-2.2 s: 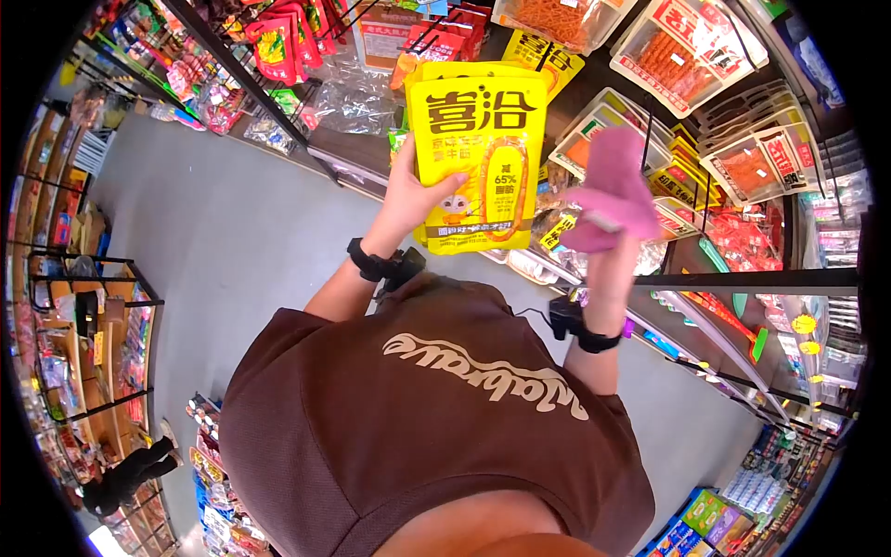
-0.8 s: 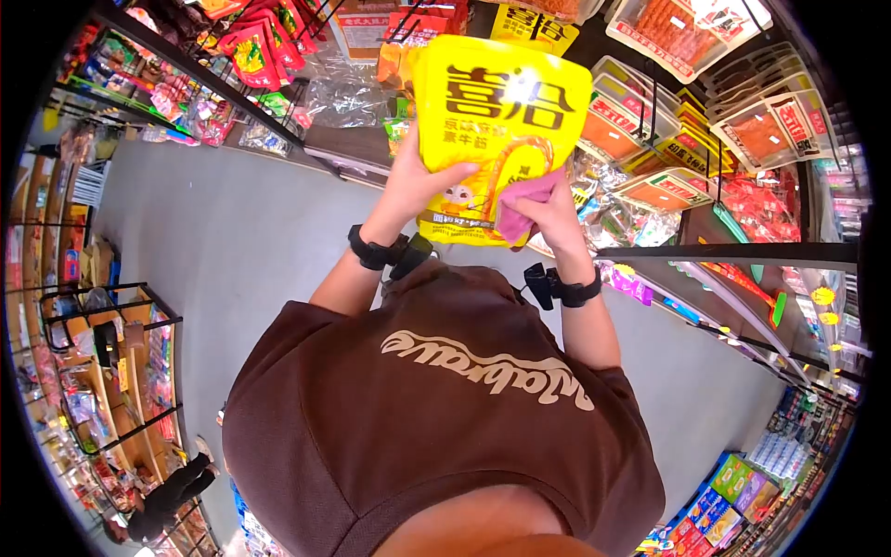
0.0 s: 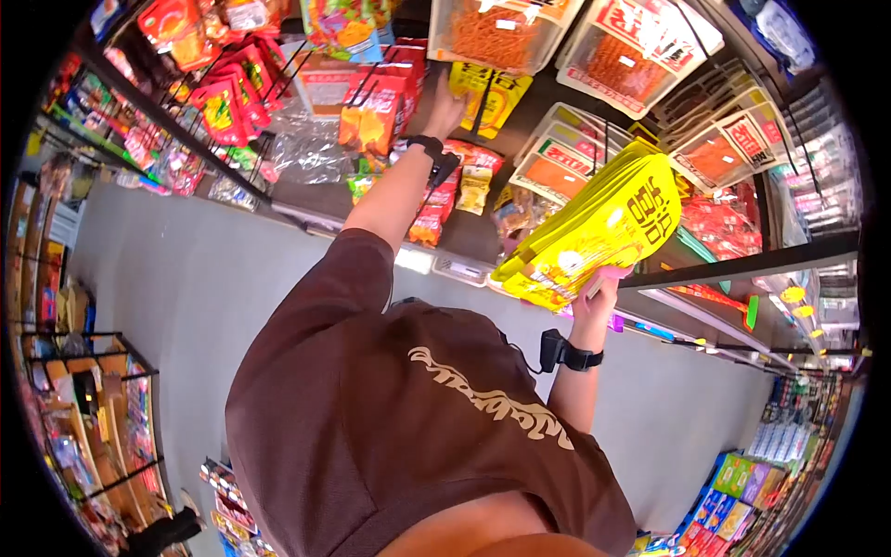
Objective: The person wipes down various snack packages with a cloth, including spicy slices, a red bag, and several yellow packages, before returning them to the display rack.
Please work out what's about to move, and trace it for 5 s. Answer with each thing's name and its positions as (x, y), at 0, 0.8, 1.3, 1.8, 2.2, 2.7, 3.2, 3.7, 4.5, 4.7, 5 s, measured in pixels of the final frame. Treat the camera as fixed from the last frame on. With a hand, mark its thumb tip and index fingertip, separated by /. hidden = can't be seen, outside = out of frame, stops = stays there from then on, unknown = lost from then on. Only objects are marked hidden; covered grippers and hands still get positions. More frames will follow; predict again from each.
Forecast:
pink cloth: (601, 283) (581, 273) (587, 264) (562, 261) (546, 248) (581, 246) (509, 214) (407, 239) (456, 212) (472, 236) (512, 221)
stack of yellow snack packets: (596, 227) (574, 215) (574, 210) (552, 195) (490, 249) (464, 248) (448, 244) (384, 207) (405, 200) (423, 190) (433, 202)
yellow snack packet: (486, 97) (482, 151) (466, 201) (506, 239) (497, 257) (460, 252) (435, 248) (358, 230) (387, 232) (414, 222) (435, 234)
left hand: (473, 89)/(450, 62) (470, 121)/(471, 115) (436, 180)/(439, 176) (452, 213)/(463, 199) (446, 216)/(462, 211) (407, 225)/(425, 219) (422, 246)/(422, 216) (395, 234)/(377, 196) (418, 242)/(397, 200) (433, 240)/(412, 198) (454, 246)/(430, 203)
right hand: (598, 269)/(606, 243) (581, 257)/(587, 251) (584, 248)/(587, 244) (543, 253)/(544, 236) (523, 245)/(515, 232) (630, 236)/(605, 222) (511, 224)/(488, 215) (373, 289)/(381, 216) (429, 228)/(416, 180) (447, 256)/(449, 211) (480, 233)/(496, 189)

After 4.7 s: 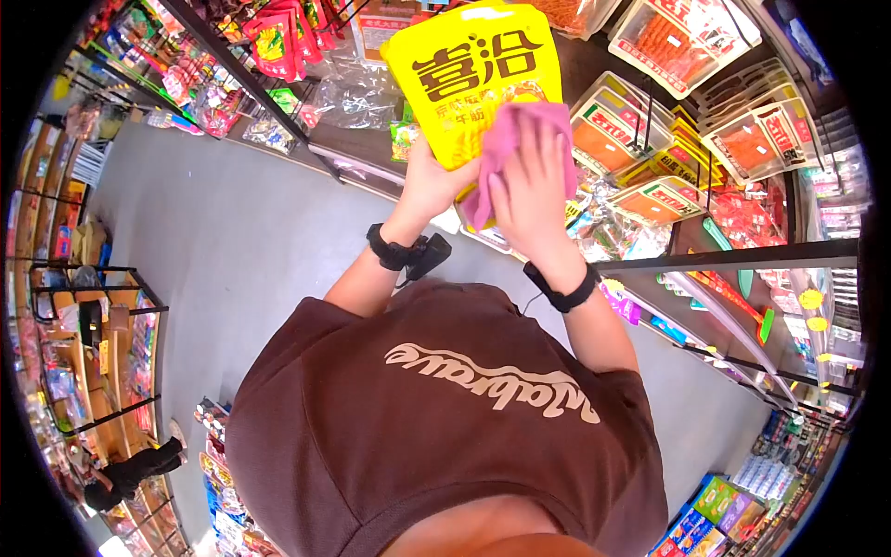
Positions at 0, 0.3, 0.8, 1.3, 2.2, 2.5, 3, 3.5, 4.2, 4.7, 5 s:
pink cloth: (523, 153) (562, 147) (568, 159) (602, 173) (655, 189) (505, 180) (558, 160) (531, 187) (566, 195) (604, 167) (604, 177)
stack of yellow snack packets: (480, 109) (488, 121) (477, 98) (492, 104) (438, 99) (460, 85) (437, 103) (520, 134) (533, 149) (540, 174) (548, 164)
yellow snack packet: (480, 109) (488, 121) (472, 97) (480, 106) (427, 97) (448, 91) (436, 107) (517, 141) hidden hidden hidden
left hand: (484, 156)/(468, 115) (503, 165)/(485, 123) (463, 129)/(445, 91) (469, 141)/(477, 98) (413, 109)/(434, 81) (435, 120)/(454, 92) (442, 145)/(433, 106) (493, 168)/(504, 131) (487, 151)/(506, 104) (488, 179)/(504, 156) (496, 159)/(513, 141)
right hand: (497, 171)/(505, 125) (530, 155)/(550, 115) (558, 161)/(572, 134) (595, 166)/(589, 131) (677, 199)/(671, 165) (489, 171)/(520, 139) (557, 154)/(572, 135) (516, 169)/(543, 139) (528, 176)/(563, 141) (554, 162)/(566, 125) (552, 164)/(565, 118)

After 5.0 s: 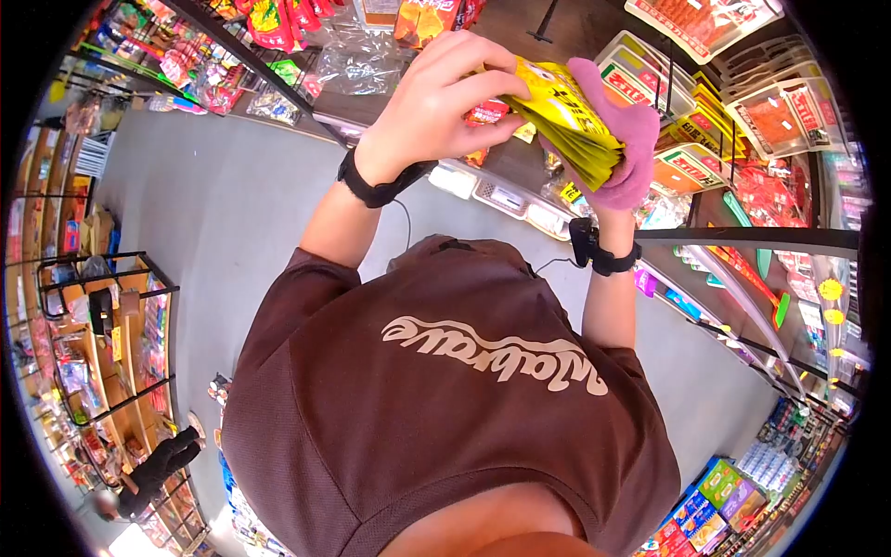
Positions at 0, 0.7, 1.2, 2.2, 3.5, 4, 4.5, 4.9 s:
pink cloth: (626, 136) (582, 170) (543, 159) (537, 122) (542, 122) (565, 99) (564, 93) (558, 90)
stack of yellow snack packets: (564, 118) (579, 100) (534, 106) (521, 87) (513, 90) (509, 90) (504, 90) (499, 87)
left hand: (504, 112)/(523, 90) (512, 129)/(484, 19) (509, 92)/(502, 63) (470, 90)/(498, 83) (481, 124)/(492, 108) (467, 97)/(492, 93) (475, 99)/(496, 94) (450, 89)/(486, 80)
right hand: (567, 120)/(581, 70) (556, 148)/(619, 114) (523, 142)/(561, 113) (518, 103)/(547, 85) (537, 103)/(569, 89) (571, 74)/(564, 68) (564, 73)/(559, 67) (553, 68)/(545, 63)

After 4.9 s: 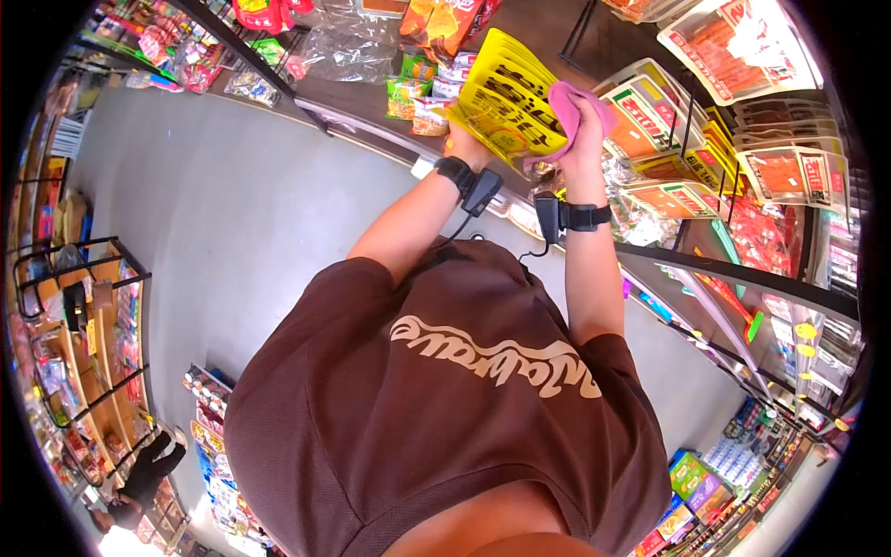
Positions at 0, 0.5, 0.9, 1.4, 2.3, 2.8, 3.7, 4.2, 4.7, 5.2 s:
pink cloth: (575, 116) (588, 118) (587, 112) (585, 106) (547, 137) (563, 170) (555, 178) (569, 180) (558, 200) (574, 188)
stack of yellow snack packets: (510, 100) (515, 101) (519, 94) (516, 91) (487, 116) (509, 114) (544, 125) (542, 140) (543, 155) (555, 147)
yellow snack packet: hidden hidden hidden hidden hidden hidden hidden (523, 100) (514, 105) (543, 91)
left hand: (455, 95)/(494, 88) (471, 97)/(505, 94) (478, 97)/(510, 97) (489, 95)/(517, 95) (511, 102)/(528, 98) (514, 96)/(528, 92) (492, 87)/(500, 76) (512, 113)/(520, 118) (514, 105)/(518, 104) (538, 65)/(541, 68)
right hand: (574, 91)/(565, 83) (595, 97)/(584, 86) (593, 90)/(583, 80) (587, 83)/(583, 74) (540, 154)/(542, 134) (531, 168)/(553, 108) (566, 141)/(586, 125) (581, 153)/(588, 144) (567, 172)/(585, 166) (580, 156)/(588, 145)

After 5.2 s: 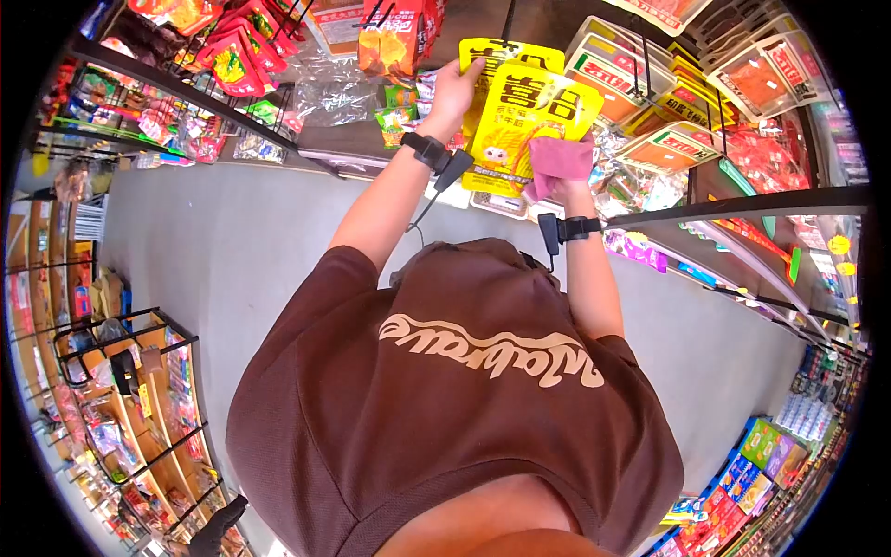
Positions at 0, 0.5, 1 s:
pink cloth: (558, 164) (552, 148) (555, 149)
left hand: (484, 59)/(490, 61) (476, 47)/(476, 49) (488, 46)/(487, 43)
right hand: (554, 132)/(560, 120) (562, 112)/(561, 99) (547, 119)/(558, 100)

